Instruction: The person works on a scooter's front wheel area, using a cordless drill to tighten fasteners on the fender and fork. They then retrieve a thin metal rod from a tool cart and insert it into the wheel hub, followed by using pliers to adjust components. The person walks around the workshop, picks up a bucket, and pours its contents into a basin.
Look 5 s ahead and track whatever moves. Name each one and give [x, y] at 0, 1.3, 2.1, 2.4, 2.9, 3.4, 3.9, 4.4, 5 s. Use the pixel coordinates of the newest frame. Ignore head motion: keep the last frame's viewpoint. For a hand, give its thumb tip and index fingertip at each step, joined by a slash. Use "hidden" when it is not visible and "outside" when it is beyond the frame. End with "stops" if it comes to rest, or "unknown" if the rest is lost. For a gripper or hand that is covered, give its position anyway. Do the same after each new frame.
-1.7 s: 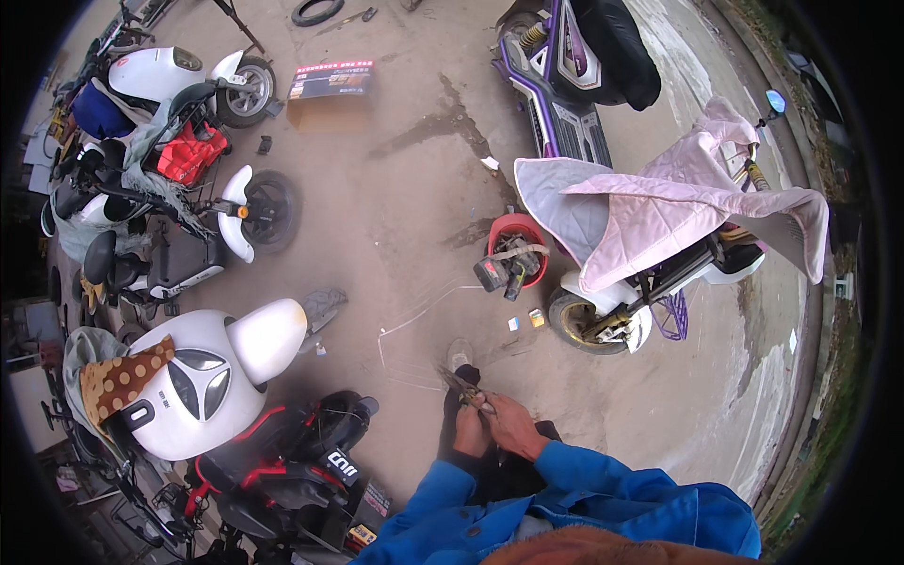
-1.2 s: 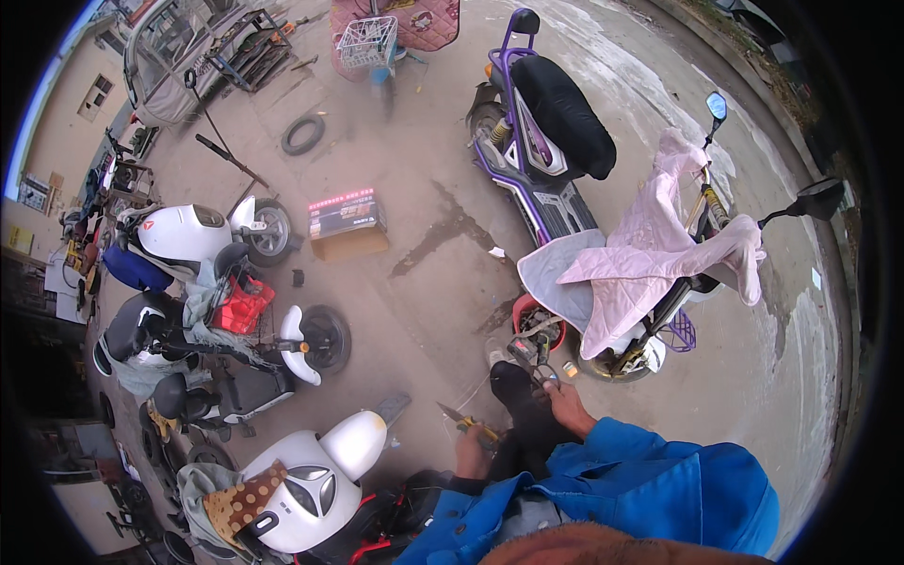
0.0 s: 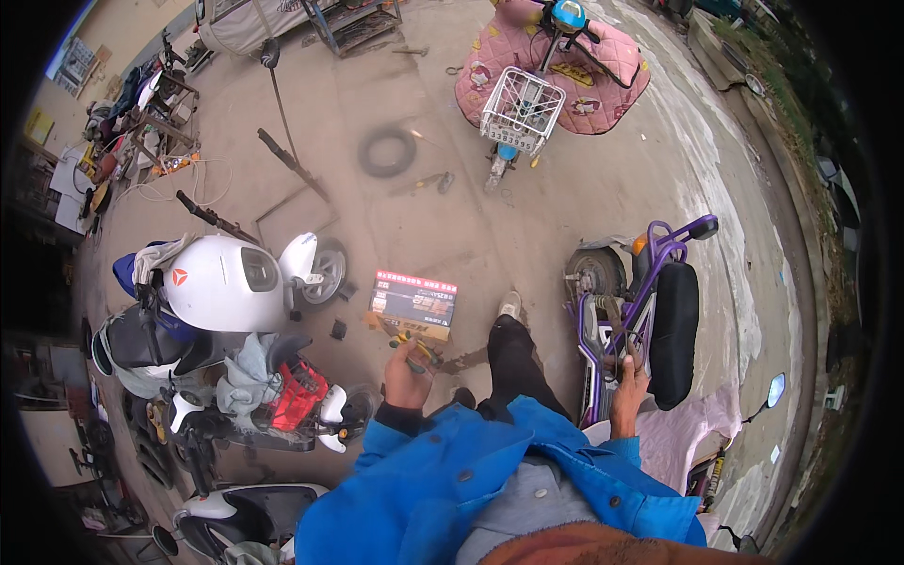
yellow-handled pliers: [405, 343] [335, 38] [324, 12] outside outside outside outside [261, 10] [220, 50]
large metal scissors: [621, 353] outside outside outside outside outside outside hidden hidden
left hand: [409, 342]/[417, 339] [334, 37]/[339, 37] [322, 11]/[324, 12] outside outside outside outside [261, 8]/[264, 9] [220, 49]/[224, 48]
right hand: [629, 354]/[625, 341] outside outside outside outside outside outside outside [230, 35]/[232, 39]

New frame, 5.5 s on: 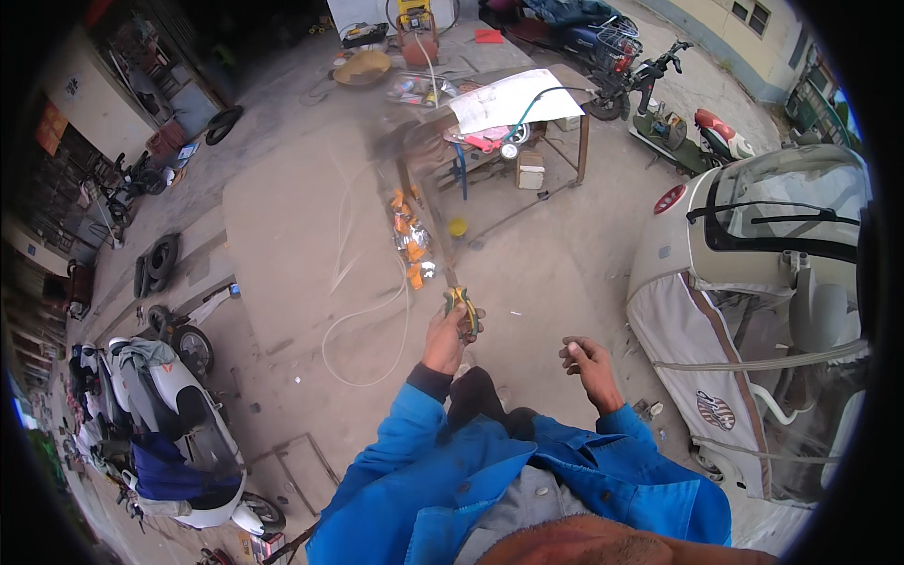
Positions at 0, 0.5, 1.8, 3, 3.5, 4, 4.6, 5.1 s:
yellow-handled pliers: [459, 304] [438, 92] hidden hidden hidden hidden hidden hidden
left hand: [462, 302]/[469, 299] [433, 88]/[436, 88] [646, 156]/[667, 188] outside outside unknown
right hand: [572, 345]/[564, 343] [577, 255]/[572, 260] [645, 248]/[646, 246] [621, 561]/[630, 559] outside outside outside unknown

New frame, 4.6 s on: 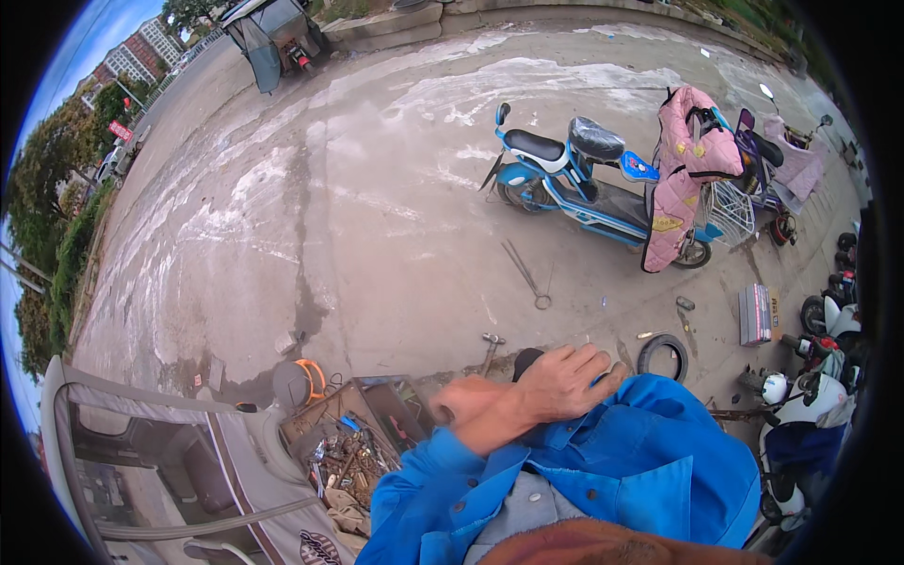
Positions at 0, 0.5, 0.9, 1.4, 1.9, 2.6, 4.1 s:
left hand: [607, 378]/[617, 360] [408, 171]/[400, 162] [413, 104]/[408, 93] [407, 78]/[412, 72] [398, 55]/[398, 53] [424, 26]/[428, 19] [466, 90]/[468, 94]
right hand: [443, 424]/[441, 408] [385, 140]/[381, 141] [399, 62]/[397, 64] [415, 29]/[421, 27] [410, 77]/[408, 74] [456, 11]/[455, 12] [392, 131]/[396, 135]

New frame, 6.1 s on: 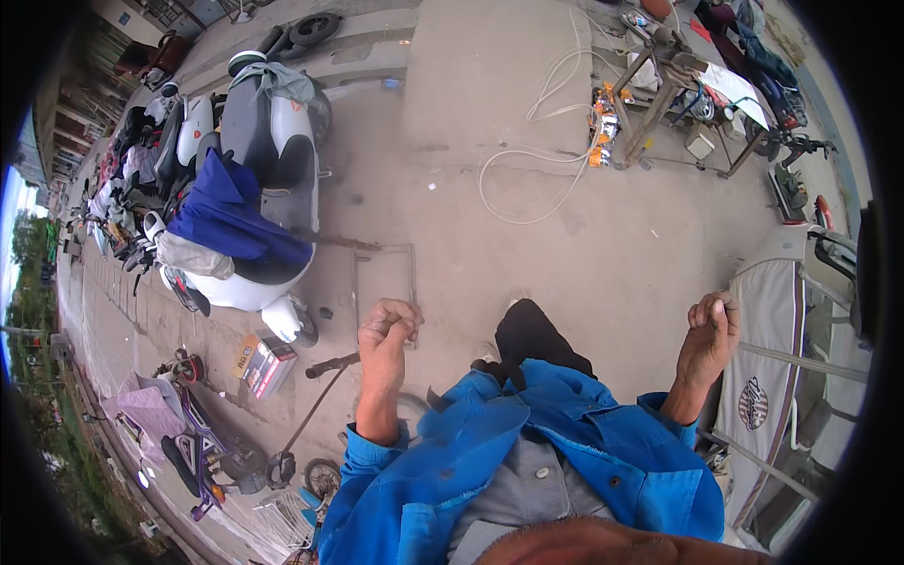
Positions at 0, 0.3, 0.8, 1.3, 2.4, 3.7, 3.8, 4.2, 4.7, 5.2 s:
left hand: [409, 321]/[409, 318] [431, 107]/[432, 106] [392, 15]/[395, 17] outside outside outside outside outside outside outside
right hand: [718, 302]/[714, 300] [657, 105]/[655, 107] outside outside outside outside outside outside outside outside

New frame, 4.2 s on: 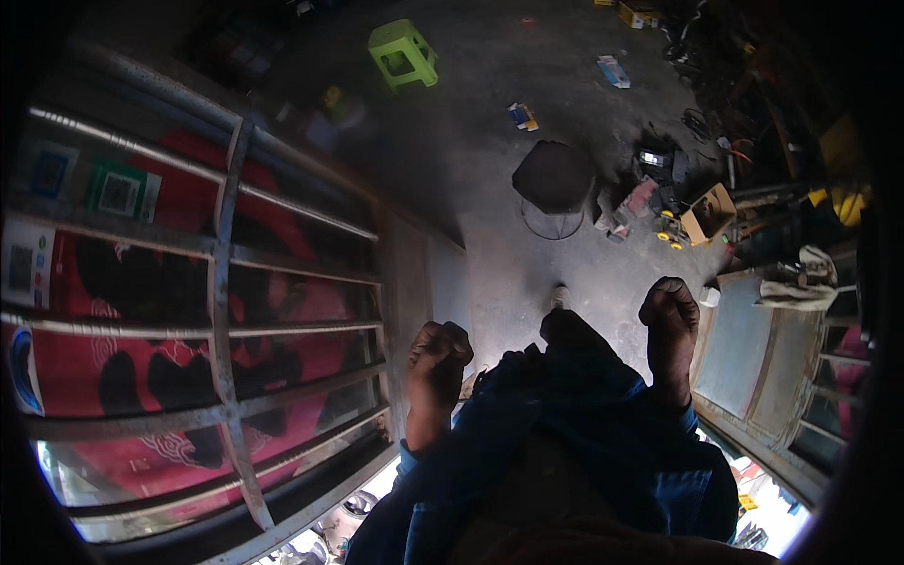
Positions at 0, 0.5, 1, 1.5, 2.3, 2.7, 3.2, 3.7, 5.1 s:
yellow detergent bottle with red cap: [333, 100] [333, 100] [333, 100] [333, 100] [333, 100] [339, 97] [344, 100] [355, 132] hidden
white lidded plastic bucket: [343, 116] [343, 116] [343, 116] [343, 116] [343, 116] [343, 116] [343, 116] [343, 116] [341, 89]
left hand: [442, 348]/[446, 346] [386, 176]/[386, 174] [360, 98]/[363, 95] [318, 103]/[323, 102] [300, 82]/[305, 80] [330, 65]/[334, 64] [340, 73]/[342, 72] [353, 76]/[350, 78] [368, 44]/[368, 45]
right hand: [655, 297]/[655, 296] [524, 81]/[522, 82] [451, 21]/[452, 25] [339, 37]/[341, 38] [340, 71]/[342, 71] [351, 88]/[344, 90] [354, 94]/[353, 95] [365, 125]/[365, 127] [343, 68]/[345, 72]

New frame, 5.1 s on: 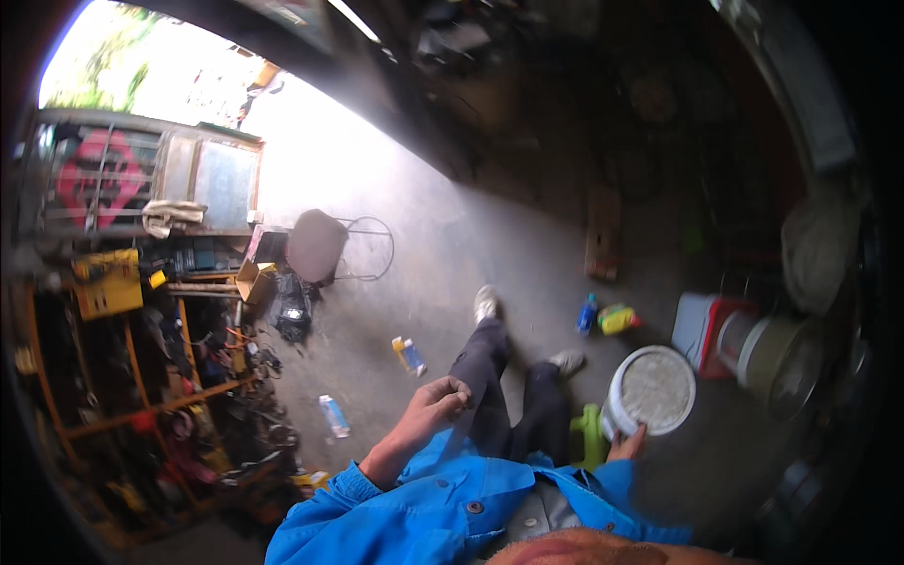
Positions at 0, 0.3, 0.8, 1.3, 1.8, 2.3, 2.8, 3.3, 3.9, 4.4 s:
white lidded plastic bucket: [650, 394] [583, 318] [238, 186] [201, 135] [262, 38] outside outside outside outside outside
left hand: [464, 396]/[469, 399] [342, 355]/[350, 355] [200, 302]/[202, 298] [181, 258]/[182, 254] [185, 124]/[187, 121] [210, 45]/[212, 44] [234, 10]/[236, 10] outside outside outside
right hand: [634, 426]/[637, 422] [594, 375]/[595, 370] [247, 188]/[272, 180] [203, 119]/[225, 114] [263, 32]/[281, 35] outside outside outside outside outside

